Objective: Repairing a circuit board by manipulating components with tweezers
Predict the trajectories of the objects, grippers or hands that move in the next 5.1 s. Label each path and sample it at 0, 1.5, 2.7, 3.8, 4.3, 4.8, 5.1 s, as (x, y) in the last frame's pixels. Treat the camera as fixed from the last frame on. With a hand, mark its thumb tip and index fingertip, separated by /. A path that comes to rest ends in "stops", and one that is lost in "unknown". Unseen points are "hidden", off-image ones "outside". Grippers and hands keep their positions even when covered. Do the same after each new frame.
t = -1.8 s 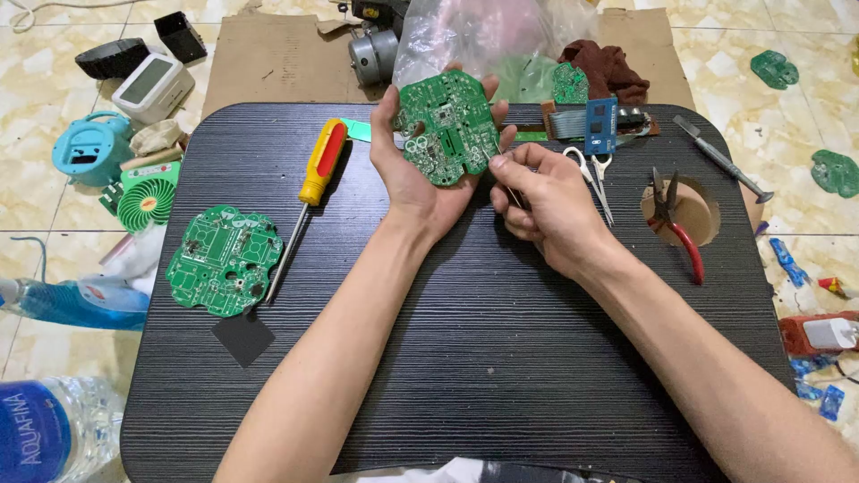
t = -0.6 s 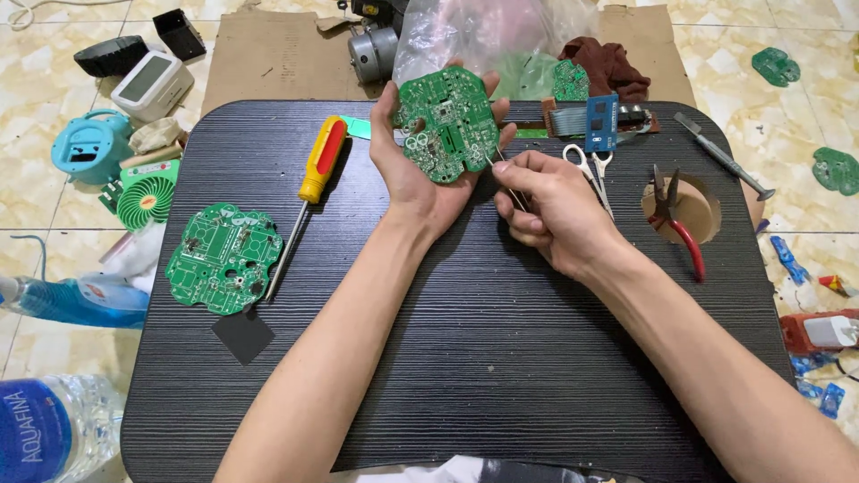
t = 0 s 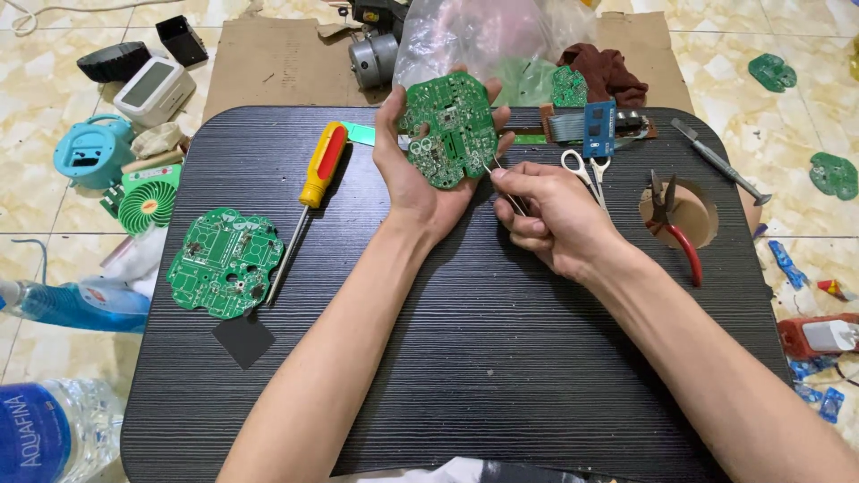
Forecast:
metal tweezers: (510, 195) (507, 192) (511, 182) (516, 159) (526, 147) (513, 154) (500, 153)
left hand: (401, 92)/(463, 69) (404, 94)/(466, 74) (408, 91)/(472, 73) (417, 91)/(479, 86) stops
right hand: (493, 175)/(508, 183) (484, 165)/(505, 182) (499, 164)/(508, 168) (499, 159)/(520, 169) (510, 150)/(533, 160) (500, 154)/(498, 157) (496, 158)/(505, 156)

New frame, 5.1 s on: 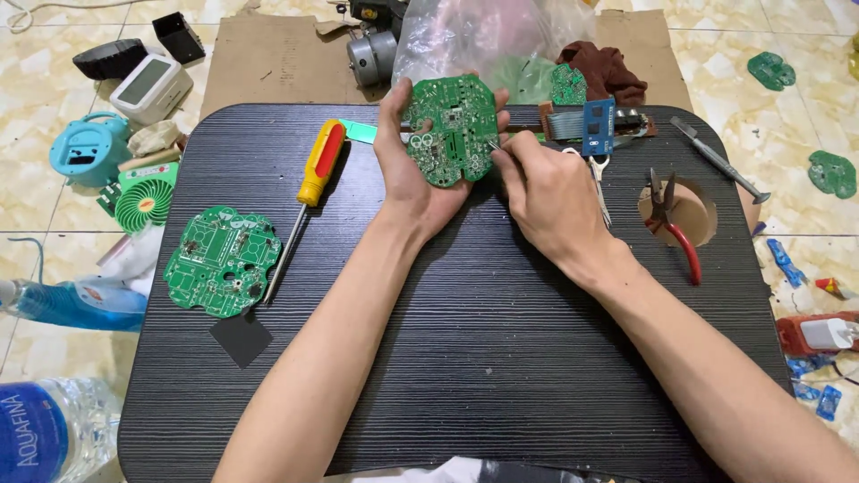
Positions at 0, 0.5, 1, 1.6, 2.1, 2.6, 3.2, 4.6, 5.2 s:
metal tweezers: (502, 152) (518, 171) (507, 150) (492, 160) (510, 151) (516, 154) (525, 181) stops
left hand: (408, 82)/(476, 82) (390, 85)/(457, 74) (399, 81)/(468, 81) (408, 82)/(480, 87) (399, 90)/(471, 83) (401, 95)/(469, 78) (414, 85)/(476, 75) (411, 88)/(469, 77) (399, 86)/(460, 73)
right hand: (497, 157)/(507, 155) (506, 168)/(523, 175) (494, 155)/(499, 155) (492, 163)/(511, 168) (504, 159)/(511, 160) (506, 155)/(513, 178) (507, 158)/(520, 165) (502, 155)/(506, 164) (506, 145)/(518, 162)

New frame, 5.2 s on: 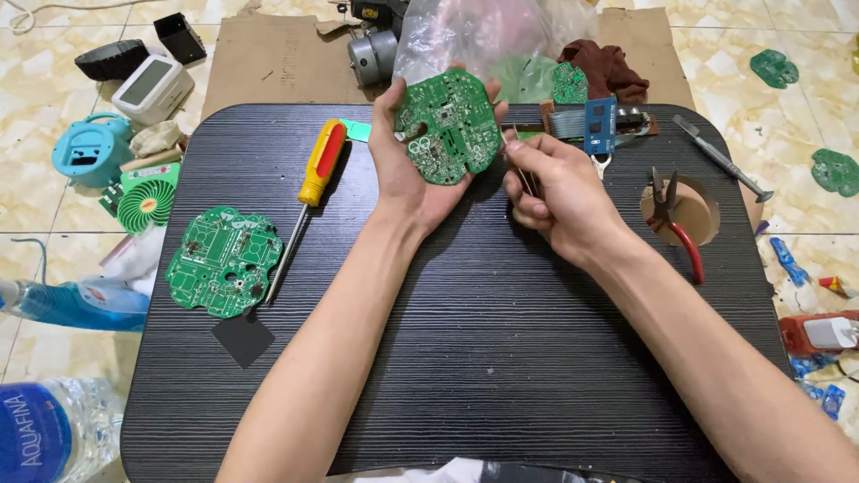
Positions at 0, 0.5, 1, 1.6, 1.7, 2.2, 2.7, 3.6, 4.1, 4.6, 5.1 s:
metal tweezers: (526, 173) (519, 174) (513, 148) (520, 137) (516, 137) (519, 144) (512, 146) (541, 164) (522, 135) (515, 132) (513, 129)
left hand: (401, 82)/(461, 69) (406, 82)/(467, 75) (405, 80)/(461, 72) (405, 79)/(467, 69) (406, 76)/(465, 69) (407, 79)/(466, 71) (406, 78)/(467, 71) (380, 86)/(440, 58) (394, 81)/(454, 68) (400, 81)/(460, 70) (405, 80)/(456, 69)
right hand: (508, 141)/(521, 158) (508, 145)/(500, 166) (513, 143)/(516, 162) (522, 135)/(519, 156) (517, 139)/(516, 158) (510, 144)/(513, 160) (503, 145)/(506, 169) (538, 93)/(526, 108) (517, 123)/(517, 145) (512, 129)/(514, 150) (510, 129)/(513, 150)

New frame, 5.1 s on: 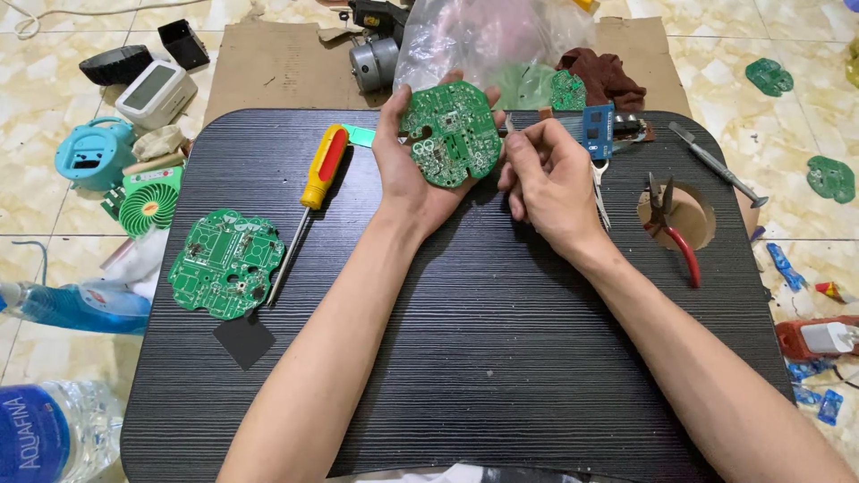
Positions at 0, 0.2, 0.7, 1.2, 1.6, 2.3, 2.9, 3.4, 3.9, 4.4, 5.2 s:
green circuit board: (451, 131) (452, 132) (462, 132) (482, 141) (467, 130) (456, 140) (456, 141) stops
metal tweezers: (513, 136) (514, 139) (535, 143) (560, 138) (556, 153) (491, 152) (490, 154) stops
left hand: (407, 88)/(457, 77) (407, 86)/(463, 76) (409, 99)/(469, 74) (437, 91)/(504, 107) (418, 95)/(472, 78) (415, 100)/(475, 90) (417, 103)/(471, 96) (425, 107)/(479, 96) (416, 108)/(474, 94) (411, 109)/(472, 94) (418, 107)/(476, 101)
right hand: (509, 135)/(512, 156) (504, 143)/(516, 159) (503, 150)/(525, 146) (528, 132)/(538, 121) (525, 126)/(519, 115) (495, 157)/(506, 163) (491, 158)/(507, 167) (493, 155)/(505, 173) (490, 158)/(504, 173) (490, 161)/(505, 173) (488, 165)/(506, 178)

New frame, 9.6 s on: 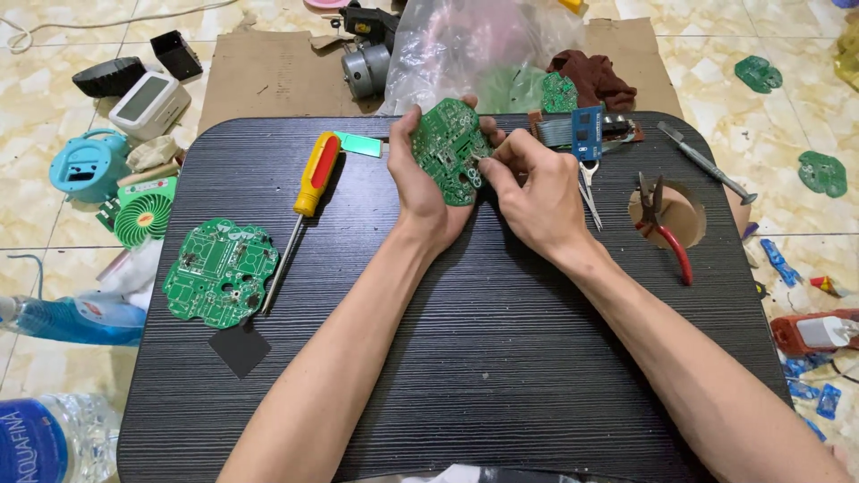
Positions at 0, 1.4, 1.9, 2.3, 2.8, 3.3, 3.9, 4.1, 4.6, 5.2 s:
right hand: (484, 161)/(491, 167) (478, 169)/(490, 177) (480, 173)/(491, 182) (480, 164)/(491, 172) (482, 165)/(491, 171) (482, 163)/(492, 171) (483, 163)/(492, 174) (481, 171)/(493, 189) stops

